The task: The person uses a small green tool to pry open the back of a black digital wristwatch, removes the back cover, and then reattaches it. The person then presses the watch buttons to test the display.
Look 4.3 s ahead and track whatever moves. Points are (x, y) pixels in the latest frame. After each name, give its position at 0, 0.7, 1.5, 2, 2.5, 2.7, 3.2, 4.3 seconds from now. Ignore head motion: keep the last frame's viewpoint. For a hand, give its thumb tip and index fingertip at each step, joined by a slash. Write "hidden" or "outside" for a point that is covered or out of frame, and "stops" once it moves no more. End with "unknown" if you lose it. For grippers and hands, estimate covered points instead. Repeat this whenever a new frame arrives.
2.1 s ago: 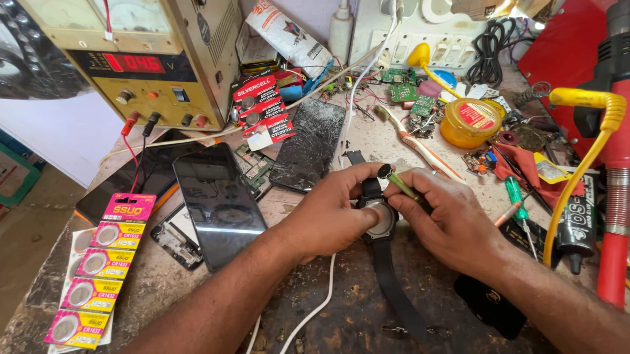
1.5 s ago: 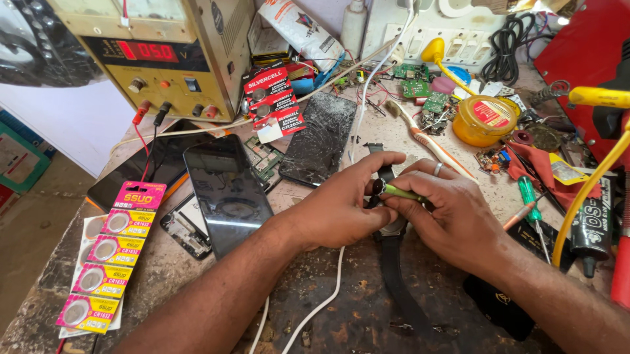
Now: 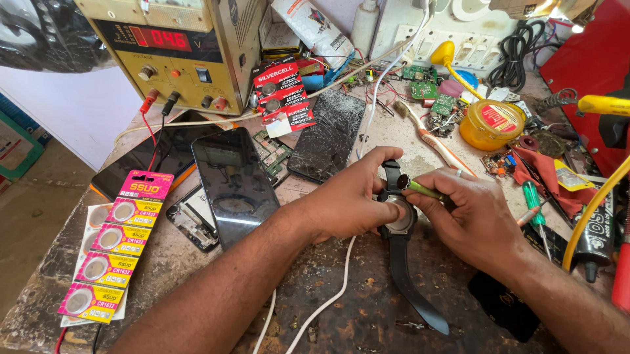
small green screwdriver: (424, 190) (428, 189) (457, 172) (451, 175) (447, 175) (447, 172) stops
left hand: (400, 214)/(400, 155) (397, 214)/(403, 157) (397, 213)/(409, 202) (398, 211)/(409, 203) (397, 212)/(410, 203) (396, 213)/(411, 203) (393, 214)/(408, 192) (392, 217)/(405, 197)
right hand: (413, 198)/(411, 189) (416, 203)/(413, 189) (445, 184)/(508, 151) (441, 191)/(494, 155) (443, 192)/(492, 160) (435, 188)/(487, 152) (444, 184)/(486, 146) (434, 187)/(487, 153)

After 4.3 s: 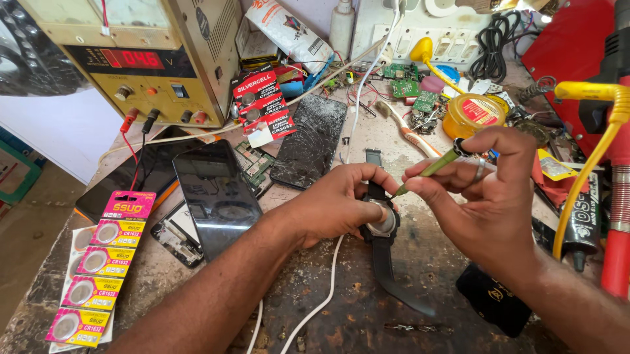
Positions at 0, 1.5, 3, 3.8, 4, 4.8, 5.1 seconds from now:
black digital wristwatch: (381, 220) (379, 215) (385, 215) (399, 199) (400, 200) (401, 204) (395, 204)
small green screwdriver: (433, 166) (459, 139) (432, 214) (446, 167) (444, 167) (444, 177) (437, 149)
left hand: (383, 217)/(395, 196) (383, 214)/(391, 193) (399, 208)/(415, 162) (402, 194)/(413, 177) (408, 196)/(414, 177) (404, 192)/(413, 183) (395, 188)/(406, 183)
right hand: (422, 184)/(470, 148) (448, 153)/(478, 93) (427, 232)/(426, 229) (422, 180)/(415, 176) (423, 179)/(419, 172) (420, 192)/(419, 178) (432, 161)/(422, 159)

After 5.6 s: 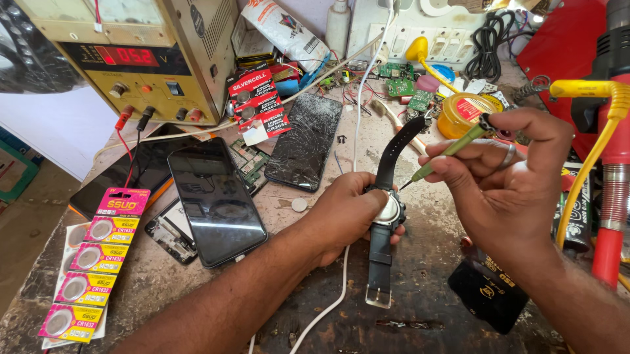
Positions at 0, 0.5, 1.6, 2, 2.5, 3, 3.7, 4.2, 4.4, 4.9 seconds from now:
small green screwdriver: (449, 150) (439, 152) (434, 159) (439, 167) (439, 167) (439, 171) (433, 171) (432, 172) stops
right hand: (439, 161)/(491, 121) (437, 164)/(481, 126) (428, 172)/(473, 132) (428, 183)/(478, 144) (419, 187)/(477, 144) (424, 191)/(478, 152) (431, 187)/(470, 148) (415, 192)/(472, 153) (416, 192)/(466, 156) (408, 198)/(471, 159)

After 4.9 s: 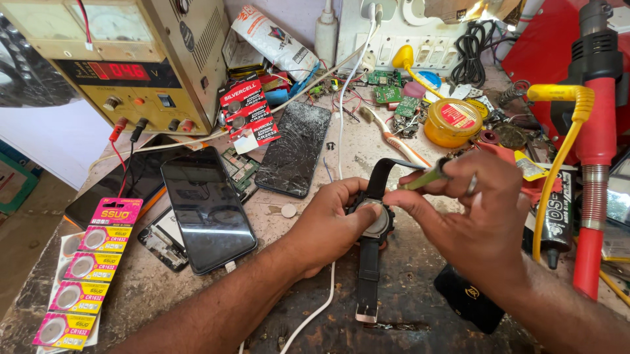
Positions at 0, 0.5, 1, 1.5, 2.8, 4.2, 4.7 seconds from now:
black digital wristwatch: (374, 219) (370, 197) (327, 159) (342, 186) (400, 217) (391, 227) (391, 228)
small green screwdriver: (419, 181) (471, 143) (444, 189) (454, 159) (437, 186) (454, 155) (436, 156)
left hand: (380, 210)/(390, 200) (364, 196)/(378, 175) (319, 153)/(323, 139) (339, 178)/(335, 165) (401, 222)/(408, 190) (385, 214)/(403, 207) (386, 221)/(399, 210)
right hand: (397, 202)/(454, 163) (467, 145)/(496, 91) (420, 209)/(427, 199) (444, 173)/(448, 174) (413, 199)/(408, 190) (458, 159)/(443, 141) (413, 191)/(480, 109)

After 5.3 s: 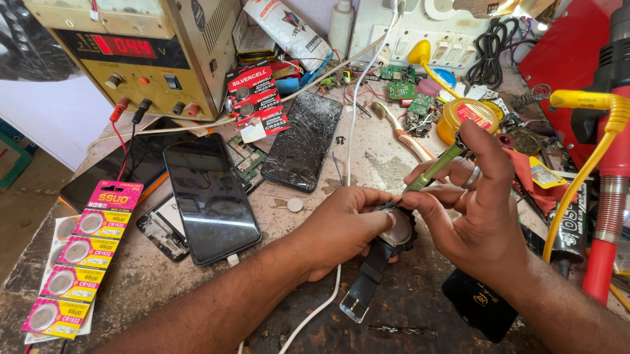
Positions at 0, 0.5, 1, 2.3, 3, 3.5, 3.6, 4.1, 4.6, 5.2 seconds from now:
small green screwdriver: (435, 167) (433, 176) (441, 179) (437, 183) (436, 182) (434, 180) (423, 181) (424, 181) (433, 179) (430, 178)
right hand: (410, 203)/(465, 129) (429, 190)/(469, 141) (419, 198)/(480, 164) (414, 203)/(466, 168) (409, 198)/(474, 154) (411, 199)/(472, 160) (416, 203)/(453, 165) (420, 200)/(458, 166) (413, 194)/(469, 157) (414, 197)/(468, 157)

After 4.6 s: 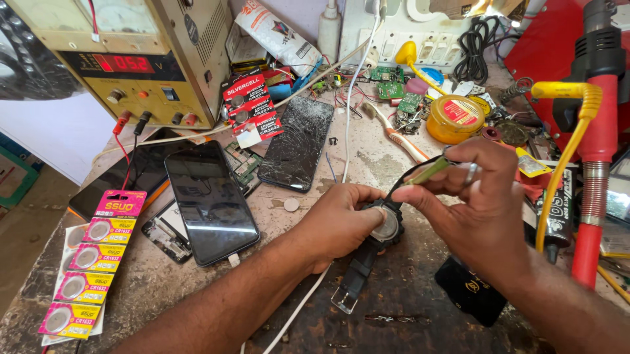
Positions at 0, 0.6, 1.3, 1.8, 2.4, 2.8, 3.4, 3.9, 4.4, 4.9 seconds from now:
black digital wristwatch: (383, 224) (382, 224) (382, 223) (382, 222) (385, 195) (366, 186) (311, 152) (352, 198) (374, 219) (372, 219)
small green screwdriver: (424, 174) (421, 173) (413, 177) (408, 177) (500, 129) (412, 181) (432, 164) (478, 145) (440, 114) (419, 111)
white and orange toothbrush: (403, 143) (403, 143) (403, 143) (403, 143) (403, 143) (403, 143) (398, 152) (381, 170) stops
left hand: (386, 216)/(399, 213) (384, 215)/(397, 212) (386, 215)/(395, 209) (389, 215)/(397, 208) (382, 198)/(390, 168) (363, 167)/(366, 156) (297, 138)/(305, 119) (350, 177)/(357, 176) (376, 199)/(369, 178) (366, 208)/(348, 143)
right hand: (406, 190)/(457, 151) (407, 192)/(455, 151) (402, 195)/(439, 159) (402, 195)/(433, 159) (486, 139)/(544, 83) (396, 199)/(392, 186) (412, 183)/(427, 172) (456, 152)/(453, 155) (430, 133)/(431, 127) (412, 123)/(419, 120)

